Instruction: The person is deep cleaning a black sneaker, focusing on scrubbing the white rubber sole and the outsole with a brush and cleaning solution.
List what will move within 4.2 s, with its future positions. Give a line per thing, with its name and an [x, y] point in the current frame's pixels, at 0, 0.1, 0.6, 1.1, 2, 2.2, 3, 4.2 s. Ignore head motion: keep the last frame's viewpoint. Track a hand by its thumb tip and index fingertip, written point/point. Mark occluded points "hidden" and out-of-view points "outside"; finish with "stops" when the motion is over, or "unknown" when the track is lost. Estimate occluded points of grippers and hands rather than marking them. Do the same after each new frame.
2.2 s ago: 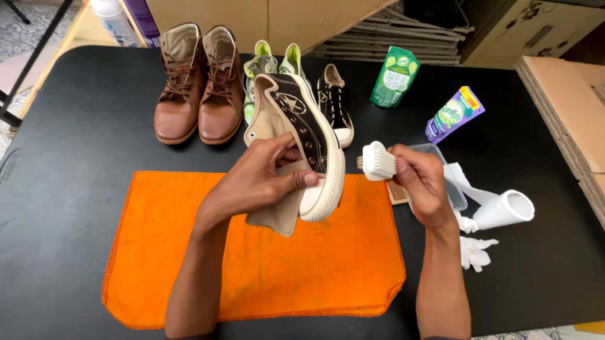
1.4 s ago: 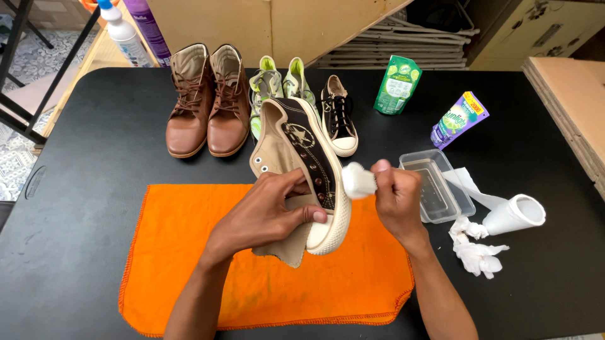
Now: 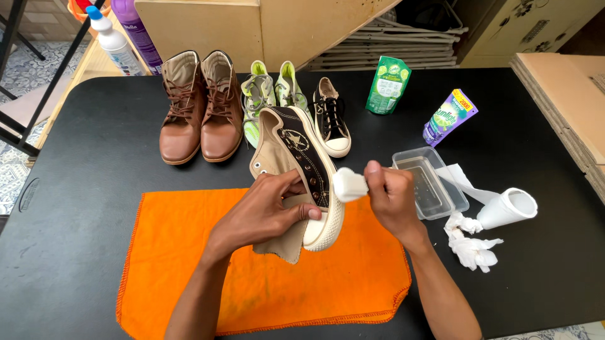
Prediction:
white scrub brush with black handle: [354, 185] [356, 171] [363, 182] [354, 201] [356, 175] [346, 215] [342, 220] [358, 216]
left hand: [327, 211]/[324, 191] [323, 209]/[320, 190] [317, 207]/[316, 189] [316, 208]/[314, 189] [318, 202]/[320, 185] [319, 203]/[323, 186] [312, 199]/[313, 185] [317, 202]/[322, 188]
right hand: [376, 160]/[380, 202] [382, 152]/[388, 193] [384, 156]/[387, 197] [369, 169]/[378, 206] [381, 157]/[379, 188] [369, 180]/[366, 211] [365, 182]/[367, 215] [378, 183]/[361, 205]

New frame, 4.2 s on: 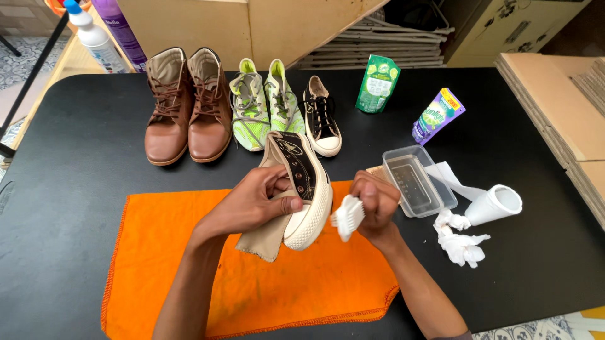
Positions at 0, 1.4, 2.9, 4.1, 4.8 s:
black canvas sneaker with white sole: [297, 185] [290, 179] [289, 177] [288, 177] [281, 179]
white scrub brush with black handle: [350, 215] [340, 175] [336, 216] [338, 205] [334, 209]
left hand: [308, 201]/[313, 187] [312, 207]/[308, 195] [312, 198]/[310, 184] [305, 187]/[299, 182] [298, 184]/[288, 179]
right hand: [369, 181]/[352, 203] [360, 155]/[365, 184] [355, 178]/[353, 203] [358, 175]/[349, 197] [353, 178]/[350, 201]

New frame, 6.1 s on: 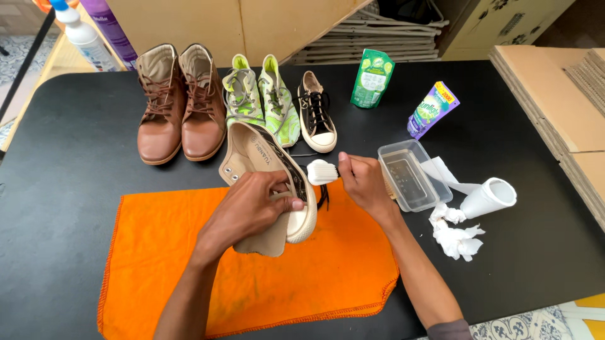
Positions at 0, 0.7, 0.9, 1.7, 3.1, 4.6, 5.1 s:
black canvas sneaker with white sole: [276, 178] [278, 179] [280, 180] [289, 182] [290, 180] [293, 171] [280, 167]
white scrub brush with black handle: [325, 172] [326, 186] [337, 177] [343, 175] [337, 179] [354, 154] [351, 165]
left hand: [300, 204]/[296, 194] [303, 200]/[303, 189] [303, 192]/[301, 183] [290, 173]/[288, 177] [294, 166]/[292, 170] [306, 162]/[308, 156] [308, 169]/[296, 148]
right hand: [343, 153]/[355, 181] [343, 160]/[352, 189] [355, 156]/[354, 186] [358, 155]/[351, 187] [361, 158]/[352, 187] [359, 170]/[348, 167] [362, 167]/[360, 178]

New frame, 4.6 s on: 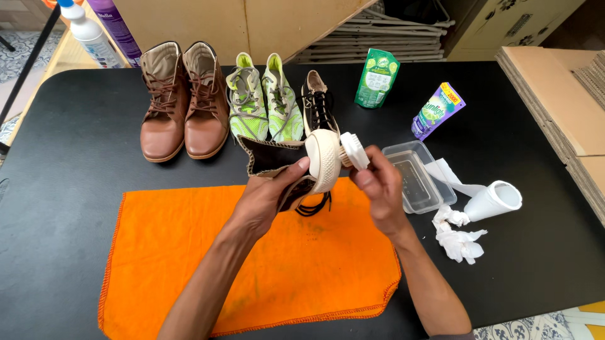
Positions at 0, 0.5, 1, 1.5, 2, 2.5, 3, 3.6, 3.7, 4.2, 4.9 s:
black canvas sneaker with white sole: [295, 170] [282, 166] [283, 166] [283, 170] [280, 172] [279, 170] [279, 172] [278, 172] [279, 172] [278, 169] [272, 165]
white scrub brush with black handle: [356, 154] [353, 165] [342, 172] [331, 175] [313, 197] [335, 174] [330, 182] [340, 184] [338, 179] [318, 199] [341, 170]
left hand: [308, 161]/[310, 155] [310, 169]/[298, 147] [299, 161]/[292, 148] [302, 161]/[299, 153] [293, 152]/[293, 148] [297, 162]/[294, 144] [297, 165]/[296, 146] [290, 163]/[289, 143] [297, 165]/[295, 143] [296, 164]/[295, 148] [300, 163]/[288, 140]
right hand: [361, 170]/[350, 167] [364, 167]/[362, 178] [349, 176]/[354, 176] [334, 182]/[347, 180] [316, 198]/[330, 197] [338, 181]/[348, 181] [332, 187]/[343, 187] [339, 193]/[348, 190] [338, 188]/[349, 185] [322, 199]/[335, 201] [343, 178]/[355, 189]

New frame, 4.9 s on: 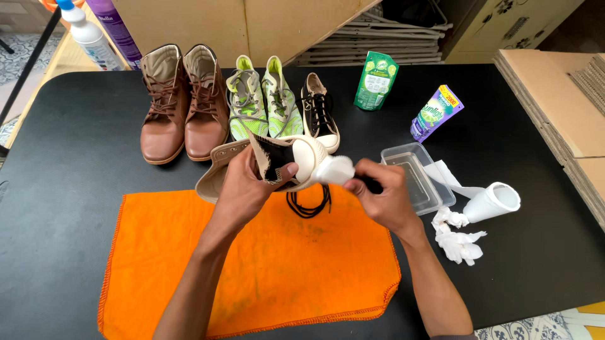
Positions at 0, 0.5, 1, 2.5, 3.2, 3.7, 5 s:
black canvas sneaker with white sole: [272, 166] [270, 168] [281, 180] [290, 187] [294, 175] [296, 177] [315, 190]
white scrub brush with black handle: [340, 171] [326, 197] [340, 173] [348, 170] [359, 152] [359, 160] [389, 162]
left hand: [300, 164]/[288, 142] [299, 160]/[286, 149] [305, 186]/[295, 167] [301, 199]/[298, 181] [301, 180]/[296, 168] [299, 183]/[297, 171] [302, 200]/[311, 183]
right hand: [343, 179]/[355, 190] [330, 194]/[347, 204] [351, 176]/[356, 181] [358, 172]/[367, 181] [369, 155]/[371, 170] [370, 162]/[369, 178] [345, 206]/[359, 151]

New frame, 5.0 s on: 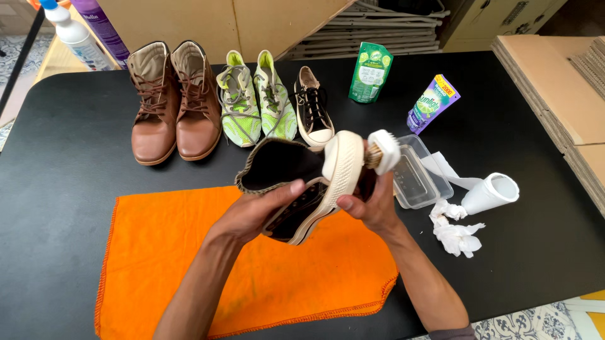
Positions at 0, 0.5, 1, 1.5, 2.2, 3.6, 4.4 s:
black canvas sneaker with white sole: [307, 186] [308, 171] [296, 171] [307, 184] [315, 193] [309, 193] [304, 188]
white scrub brush with black handle: [381, 155] [402, 134] [382, 135] [377, 132] [381, 135] [368, 143] [340, 159]
left hand: [294, 197]/[303, 179] [311, 171]/[323, 145] [268, 147]/[295, 151] [294, 165]/[309, 175] [305, 170]/[319, 179] [305, 162]/[320, 174] [295, 159]/[316, 163]
right hand: [337, 201]/[351, 145] [366, 170]/[371, 120] [404, 143]/[375, 152] [395, 142]/[376, 157] [399, 144]/[383, 161] [387, 149]/[374, 168] [354, 165]/[359, 182]

